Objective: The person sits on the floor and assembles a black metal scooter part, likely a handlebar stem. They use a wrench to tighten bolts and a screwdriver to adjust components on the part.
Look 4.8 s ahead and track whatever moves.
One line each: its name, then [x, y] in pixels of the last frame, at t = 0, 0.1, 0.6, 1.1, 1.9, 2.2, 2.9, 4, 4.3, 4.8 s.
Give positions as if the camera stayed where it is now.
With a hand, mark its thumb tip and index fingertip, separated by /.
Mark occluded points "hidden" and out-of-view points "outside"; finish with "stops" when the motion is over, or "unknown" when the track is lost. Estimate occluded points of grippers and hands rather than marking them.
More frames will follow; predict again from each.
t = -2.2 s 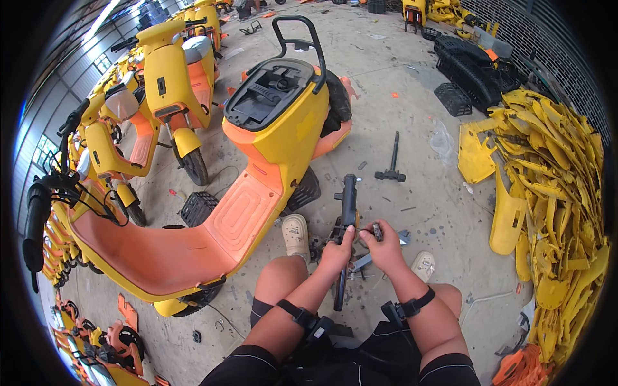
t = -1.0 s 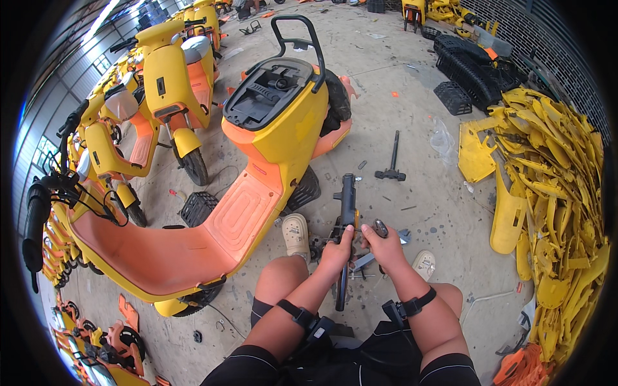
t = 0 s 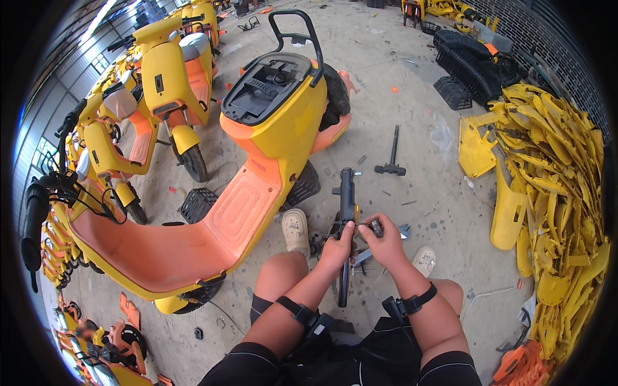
black-handled wrench: [376, 231] [378, 229] [383, 229] [379, 232] [391, 232] [393, 272] hidden [367, 264] stops
left hand: [350, 222]/[354, 238] [350, 221]/[353, 237] [351, 223]/[353, 234] [350, 220]/[352, 237] [335, 213]/[346, 235] [339, 203]/[353, 229] [340, 213]/[348, 237] [352, 220]/[353, 244] stops
right hand: [362, 224]/[368, 224] [363, 221]/[366, 226] [367, 221]/[369, 221] [365, 219]/[365, 222] [380, 215]/[380, 216] [388, 271]/[385, 271] [366, 263]/[360, 266] [367, 218]/[363, 232] [366, 224]/[366, 227] [363, 224]/[363, 227]

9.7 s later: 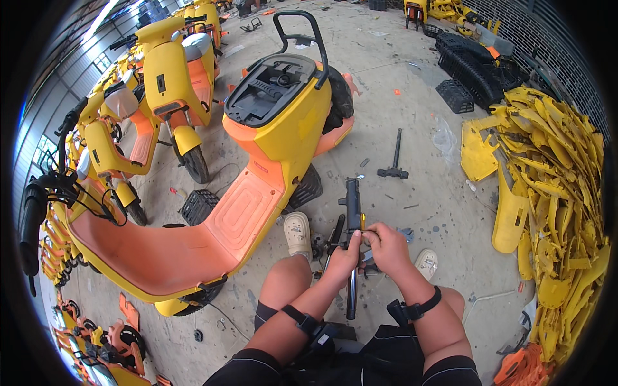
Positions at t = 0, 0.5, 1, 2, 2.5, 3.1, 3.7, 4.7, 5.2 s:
black scooter fork tube: [352, 238] [354, 235] [355, 228] [355, 231] [358, 233] [368, 221] [372, 220] [369, 215] [374, 214]
small thin screwdriver key: [368, 233] [368, 226] [375, 228] [371, 231] [376, 228] [386, 217] [385, 218] [389, 216] [393, 213]
left hand: [358, 231]/[363, 250] [358, 223]/[364, 249] [364, 226]/[357, 241] [362, 228]/[363, 248] [362, 226]/[367, 245] [378, 215]/[372, 239] [376, 214]/[377, 241] [381, 214]/[365, 230] [385, 215]/[373, 229]
right hand: [368, 234]/[370, 232] [370, 229]/[370, 224] [374, 225]/[372, 233] [371, 229]/[374, 233] [374, 229]/[376, 229] [387, 216]/[389, 222] [392, 227]/[389, 216] [388, 218]/[388, 217] [393, 216]/[393, 217]

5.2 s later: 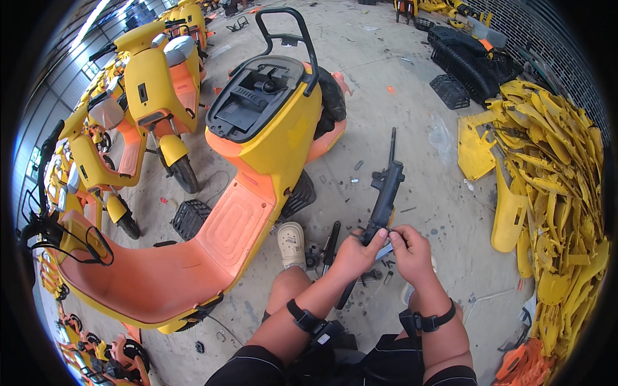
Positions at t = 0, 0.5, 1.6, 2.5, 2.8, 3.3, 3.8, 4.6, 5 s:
black scooter fork tube: [372, 231] [374, 237] [366, 233] [357, 240] [357, 240] [370, 230] [365, 226] [369, 240] [365, 244]
small thin screwdriver key: [392, 232] [392, 241] [381, 240] [373, 240] [372, 240] [389, 236] [387, 222] [391, 242] [383, 238]
left hand: [384, 234]/[371, 246] [382, 240]/[361, 241] [368, 238]/[358, 246] [363, 238]/[357, 255] [363, 236]/[356, 257] [382, 235]/[357, 241] [377, 219]/[370, 245] [382, 242]/[363, 254] [376, 235]/[370, 262]
right hand: [392, 235]/[393, 236] [392, 239]/[385, 247] [384, 241]/[377, 247] [375, 248]/[376, 242] [374, 247]/[376, 239] [391, 236]/[384, 243] [389, 225]/[388, 219] [391, 245]/[389, 247] [387, 244]/[389, 237]

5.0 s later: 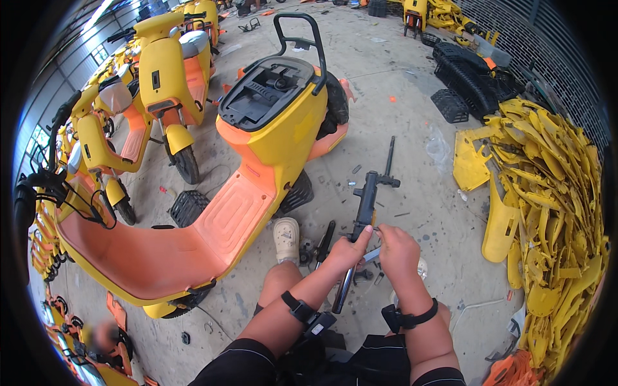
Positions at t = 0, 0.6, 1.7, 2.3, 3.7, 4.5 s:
left hand: [370, 227]/[364, 253] [381, 227]/[359, 234] [378, 225]/[357, 233] [374, 217]/[365, 247] [370, 222]/[361, 242] [367, 218]/[358, 243]
right hand: [381, 235]/[383, 228] [389, 228]/[383, 232] [388, 222]/[380, 235] [383, 228]/[384, 224] [380, 227]/[381, 228] [381, 218]/[375, 230]

